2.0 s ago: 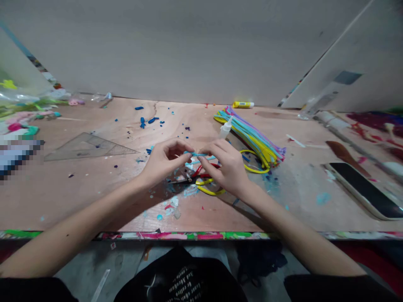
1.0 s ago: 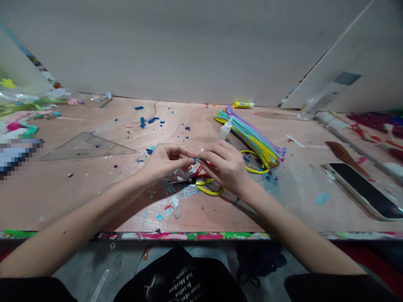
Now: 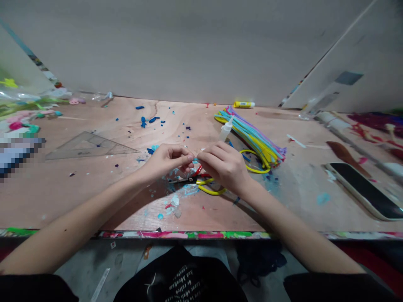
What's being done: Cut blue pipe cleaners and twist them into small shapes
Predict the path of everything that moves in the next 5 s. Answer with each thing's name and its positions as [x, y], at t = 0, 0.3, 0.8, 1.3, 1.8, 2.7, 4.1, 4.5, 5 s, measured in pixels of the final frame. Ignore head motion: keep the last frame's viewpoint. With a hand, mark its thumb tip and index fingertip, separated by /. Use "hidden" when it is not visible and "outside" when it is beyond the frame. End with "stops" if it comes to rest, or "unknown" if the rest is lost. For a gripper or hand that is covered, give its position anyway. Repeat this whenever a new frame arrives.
short light blue pipe cleaner piece: [195, 157] [194, 151] [193, 159] [167, 200] [176, 186] [194, 157] stops
left hand: [197, 157]/[193, 162] [195, 153]/[192, 150] [192, 152]/[197, 149] [189, 156]/[187, 159] [186, 149]/[188, 155] [194, 152]/[190, 148] [195, 158]/[192, 157] [192, 155]/[190, 154] [196, 161]/[191, 158]
right hand: [202, 160]/[198, 162] [203, 156]/[201, 158] [195, 163]/[193, 168] [187, 176]/[188, 178] [182, 178]/[178, 180] [201, 162]/[196, 158] [198, 155]/[197, 166] [201, 162]/[197, 160] [200, 164]/[195, 164]

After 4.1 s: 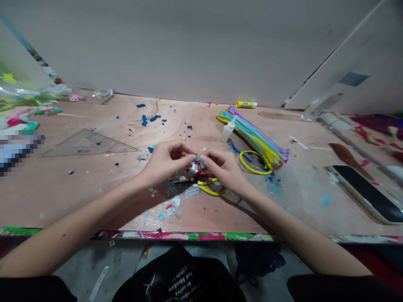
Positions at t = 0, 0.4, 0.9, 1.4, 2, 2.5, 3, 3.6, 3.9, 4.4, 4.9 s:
short light blue pipe cleaner piece: [198, 159] [197, 157] [197, 160] [199, 161] [196, 160] [195, 156] [191, 153] [191, 152] [191, 154] [193, 158] [196, 157]
left hand: [198, 158]/[195, 157] [194, 155]/[192, 154] [199, 161]/[193, 158] [198, 160]/[195, 157] [198, 161]/[194, 157] [197, 155]/[192, 153] [199, 156]/[197, 154] [199, 159]/[196, 149] [199, 161]/[195, 157] [197, 158]/[196, 159] [194, 153]/[194, 155]
right hand: [201, 156]/[199, 167] [203, 163]/[199, 160] [202, 164]/[197, 164] [203, 164]/[198, 164] [195, 160]/[200, 170] [203, 161]/[196, 159] [197, 156]/[196, 160] [200, 159]/[201, 166] stops

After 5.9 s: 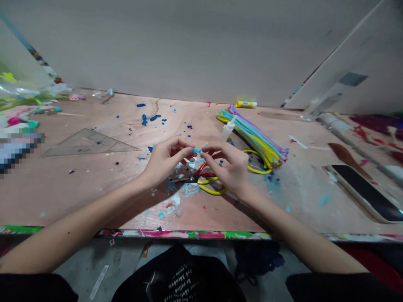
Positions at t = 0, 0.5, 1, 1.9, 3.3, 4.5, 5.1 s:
short light blue pipe cleaner piece: [198, 152] [197, 150] [199, 152] [198, 155] [180, 128] [187, 143] [185, 140]
scissors with red and yellow handles: [201, 179] [201, 179] [201, 179] [201, 179] [215, 141] [208, 154] [215, 146]
left hand: [195, 149]/[192, 151] [194, 146]/[191, 149] [197, 150]/[194, 153] [197, 151]/[195, 154] [174, 129]/[177, 127] [186, 142]/[185, 146] [183, 137]/[181, 138]
right hand: [204, 154]/[202, 152] [204, 153]/[203, 146] [202, 157]/[200, 148] [201, 155]/[200, 153] [208, 158]/[211, 144] [202, 163]/[208, 159] [205, 154]/[217, 155]

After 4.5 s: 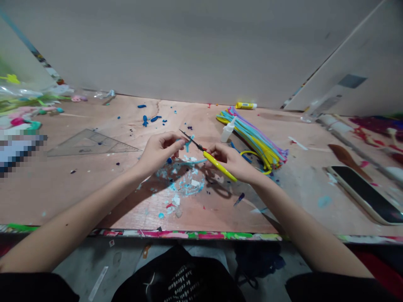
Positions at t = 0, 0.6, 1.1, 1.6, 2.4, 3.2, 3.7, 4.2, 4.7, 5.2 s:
short light blue pipe cleaner piece: [188, 143] [186, 141] [183, 135] [183, 139] [184, 139] [183, 139] [199, 155] [199, 156] [198, 154] [195, 155]
scissors with red and yellow handles: [208, 154] [215, 147] [209, 151] [203, 156] [208, 151] [197, 176] stops
left hand: [186, 143]/[186, 146] [184, 138]/[182, 139] [184, 139]/[182, 138] [189, 143]/[182, 145] [188, 143]/[183, 146] [182, 139]/[178, 137] [196, 156]/[189, 155] [195, 155]/[189, 155] [192, 150]/[190, 153] [191, 150]/[187, 153]
right hand: [202, 164]/[208, 160] [205, 154]/[217, 156] [198, 162]/[209, 153] [193, 167]/[204, 158] [200, 156]/[214, 161] [200, 176]/[201, 172] [200, 161]/[200, 157] [201, 160]/[202, 158] [201, 161]/[202, 153] [200, 159]/[202, 157]

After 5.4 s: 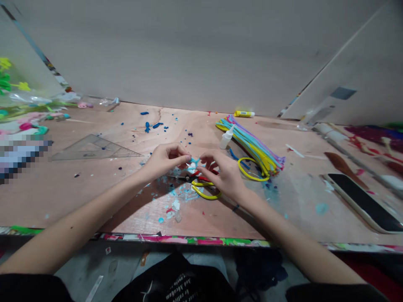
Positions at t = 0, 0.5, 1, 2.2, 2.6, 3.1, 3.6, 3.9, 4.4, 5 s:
short light blue pipe cleaner piece: [195, 161] [192, 159] [163, 155] [160, 152] stops
longer light blue pipe cleaner piece: [191, 168] [191, 168] [191, 168] [196, 161] [194, 160] [194, 162] [192, 165] [191, 163] [190, 163] [196, 159]
left hand: [192, 158]/[188, 160] [189, 155]/[186, 157] [166, 150]/[163, 154] [188, 162]/[190, 165] [189, 162]/[187, 169] [191, 165]/[189, 173] [199, 166]/[195, 173] [199, 159]/[195, 169] [198, 154]/[201, 155] [200, 159]/[202, 159]
right hand: [199, 167]/[201, 163] [202, 163]/[202, 157] [209, 161]/[209, 162] [207, 158]/[207, 162] [211, 157]/[208, 156] [209, 158]/[208, 160] [209, 159]/[206, 162] [208, 159]/[204, 162] [197, 162]/[199, 178] [193, 164]/[191, 178]

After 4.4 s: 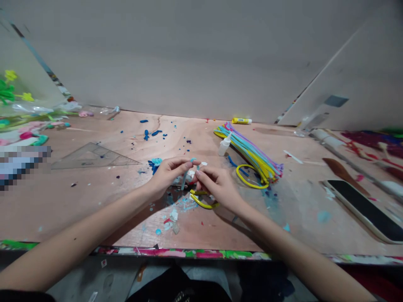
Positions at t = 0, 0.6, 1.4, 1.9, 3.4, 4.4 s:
longer light blue pipe cleaner piece: [187, 173] [192, 169] [192, 167] [193, 167] [202, 189] [201, 190]
left hand: [195, 163]/[199, 163] [197, 168]/[199, 167] [197, 170]/[192, 168] [197, 171]/[189, 165] [207, 187]/[196, 172] [206, 187]/[196, 174]
right hand: [194, 171]/[196, 187] [190, 173]/[189, 187] [200, 170]/[199, 173] [194, 172]/[196, 178] [201, 178]/[196, 177] [202, 179]/[199, 174]

